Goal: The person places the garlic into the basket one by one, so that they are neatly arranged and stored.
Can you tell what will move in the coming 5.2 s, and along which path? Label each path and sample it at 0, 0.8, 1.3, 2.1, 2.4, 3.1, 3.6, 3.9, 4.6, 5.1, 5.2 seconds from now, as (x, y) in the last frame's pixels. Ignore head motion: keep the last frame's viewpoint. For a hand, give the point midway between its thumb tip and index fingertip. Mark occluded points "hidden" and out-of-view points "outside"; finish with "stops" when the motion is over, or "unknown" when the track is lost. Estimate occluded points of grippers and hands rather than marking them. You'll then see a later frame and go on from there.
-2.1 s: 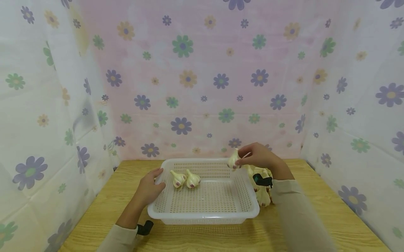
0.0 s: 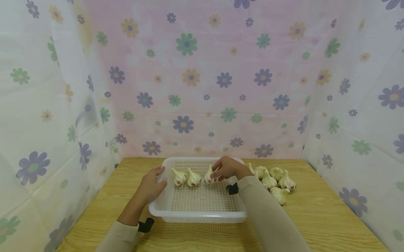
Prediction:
right hand: (215, 174) (214, 177) (214, 177) (215, 172) (215, 166) (231, 164) (245, 166) (252, 168) (274, 174) (284, 181) (285, 182)

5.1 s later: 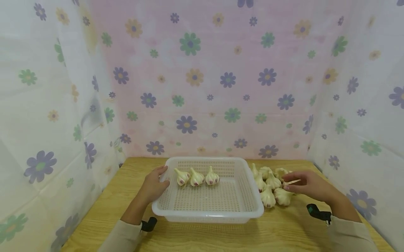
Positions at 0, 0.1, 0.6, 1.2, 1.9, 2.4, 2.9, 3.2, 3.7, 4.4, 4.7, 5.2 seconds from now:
white garlic bulb: (283, 197) (283, 197) (283, 197) (283, 197) (283, 197) (284, 196) (285, 188) (283, 185) (274, 176) (249, 160) (242, 157) (233, 162)
right hand: (289, 182) (290, 183) (291, 190) (289, 193) (287, 195) (289, 192) (293, 191) (290, 185) (281, 174) (255, 156) (247, 154) (238, 158)

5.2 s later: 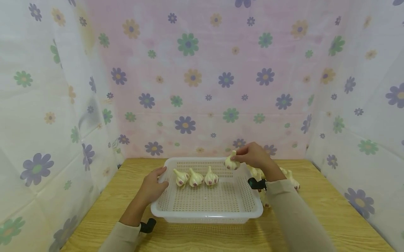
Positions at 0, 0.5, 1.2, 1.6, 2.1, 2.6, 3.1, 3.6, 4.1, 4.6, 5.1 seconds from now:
white garlic bulb: (232, 162) (226, 168) (226, 174) (226, 177) (225, 177) (225, 178) (229, 180) stops
right hand: (237, 158) (231, 165) (229, 170) (228, 172) (228, 173) (229, 175) (230, 178) (232, 177) (235, 175) (227, 173) (234, 165)

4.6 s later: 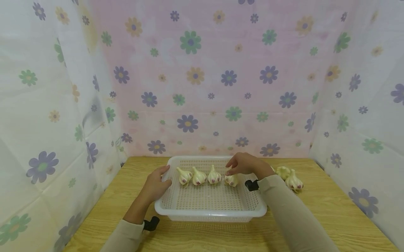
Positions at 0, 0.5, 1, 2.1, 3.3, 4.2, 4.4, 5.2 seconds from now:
right hand: (230, 172) (237, 164) (258, 164) (279, 183) (277, 193) (276, 199) (277, 201) (279, 200)

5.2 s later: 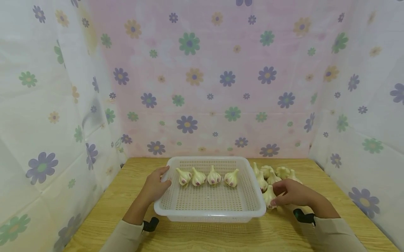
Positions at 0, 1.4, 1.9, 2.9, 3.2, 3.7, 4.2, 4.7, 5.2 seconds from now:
white garlic bulb: (270, 198) (271, 200) (272, 195) (267, 174) (256, 171) (239, 169) (222, 173) (208, 178) (197, 185)
right hand: (279, 201) (275, 195) (277, 190) (272, 170) (261, 167) (241, 166) (224, 169) (210, 174) (199, 182)

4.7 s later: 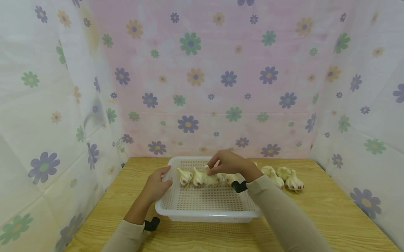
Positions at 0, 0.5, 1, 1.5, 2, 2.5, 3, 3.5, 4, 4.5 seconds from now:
white garlic bulb: (209, 178) (198, 185) (191, 188) (186, 191) (184, 191) (181, 191) stops
right hand: (211, 174) (200, 182) (193, 185) (190, 187) (191, 189) (189, 188) (187, 188) (185, 187) (189, 181) (213, 168)

